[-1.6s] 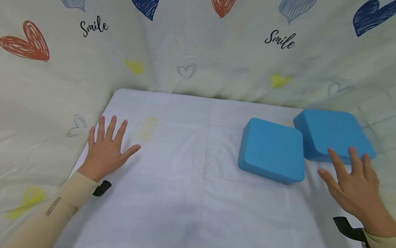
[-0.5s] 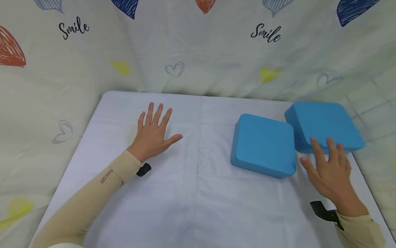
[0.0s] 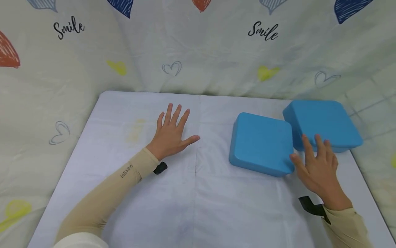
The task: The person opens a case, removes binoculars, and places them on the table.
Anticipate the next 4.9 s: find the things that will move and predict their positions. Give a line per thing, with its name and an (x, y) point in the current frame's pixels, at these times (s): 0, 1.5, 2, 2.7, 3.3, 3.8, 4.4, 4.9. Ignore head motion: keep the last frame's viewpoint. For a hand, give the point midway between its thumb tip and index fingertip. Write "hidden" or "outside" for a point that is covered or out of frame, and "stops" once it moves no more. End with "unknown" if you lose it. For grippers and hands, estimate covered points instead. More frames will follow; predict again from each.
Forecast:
blue case lid: (263, 142) (263, 142) (263, 142) (263, 142) (261, 144) (252, 145) (243, 146) (232, 146)
blue case base: (260, 150) (260, 150) (261, 150) (261, 150) (259, 152) (250, 154) (241, 154) (231, 155)
right hand: (306, 144) (294, 149) (292, 148) (290, 154) (288, 156) (279, 158) (269, 160) (259, 158)

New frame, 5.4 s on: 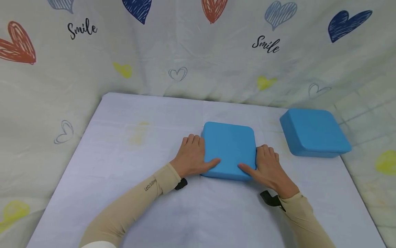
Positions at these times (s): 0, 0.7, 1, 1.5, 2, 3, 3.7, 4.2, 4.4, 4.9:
blue case lid: (229, 149) (223, 149) (216, 149) (205, 149) (197, 149) (186, 150) (182, 151) (178, 151) stops
blue case base: (228, 157) (222, 158) (216, 158) (205, 157) (197, 157) (185, 158) (181, 159) (177, 159) stops
left hand: (214, 156) (208, 157) (201, 157) (189, 156) (181, 157) (168, 159) (163, 161) (160, 161) stops
right hand: (254, 159) (248, 161) (241, 162) (230, 162) (222, 162) (211, 164) (207, 165) (202, 165) stops

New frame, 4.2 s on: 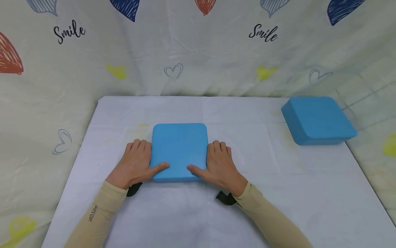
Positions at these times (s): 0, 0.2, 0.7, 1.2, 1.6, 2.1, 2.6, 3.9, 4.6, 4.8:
left hand: (162, 162) (162, 162) (160, 162) (160, 160) (160, 158) (155, 155) (154, 161) (154, 138) (151, 143) (152, 145)
right hand: (205, 163) (205, 163) (204, 165) (203, 163) (203, 160) (198, 160) (199, 167) (202, 145) stops

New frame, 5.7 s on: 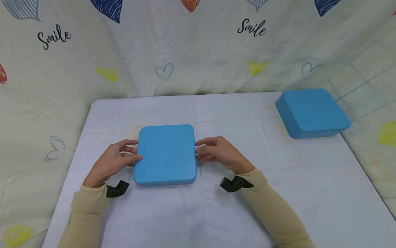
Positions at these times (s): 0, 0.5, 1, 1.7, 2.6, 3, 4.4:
blue case lid: (165, 153) (166, 155) (167, 157) (166, 159) (166, 163) (166, 165) (167, 167)
blue case base: (166, 161) (167, 162) (167, 164) (167, 167) (167, 170) (167, 172) (168, 175)
left hand: (144, 150) (145, 153) (145, 154) (145, 157) (145, 163) (145, 165) (145, 167)
right hand: (201, 148) (201, 153) (201, 155) (201, 158) (202, 163) (202, 163) (202, 167)

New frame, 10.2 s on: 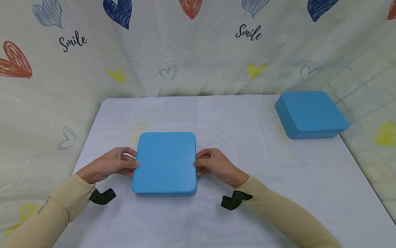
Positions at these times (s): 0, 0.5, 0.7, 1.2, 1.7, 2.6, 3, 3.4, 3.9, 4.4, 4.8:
blue case lid: (165, 162) (166, 158) (166, 154) (167, 147) (166, 140) (165, 133) (166, 131) (167, 128) (167, 125) (167, 123) (167, 121)
left hand: (144, 161) (144, 156) (144, 153) (144, 146) (143, 140) (143, 133) (144, 131) (145, 129) (146, 125) (146, 123) (147, 121)
right hand: (200, 163) (200, 158) (201, 155) (201, 147) (199, 140) (198, 131) (199, 129) (199, 127) (198, 124) (198, 121) (197, 119)

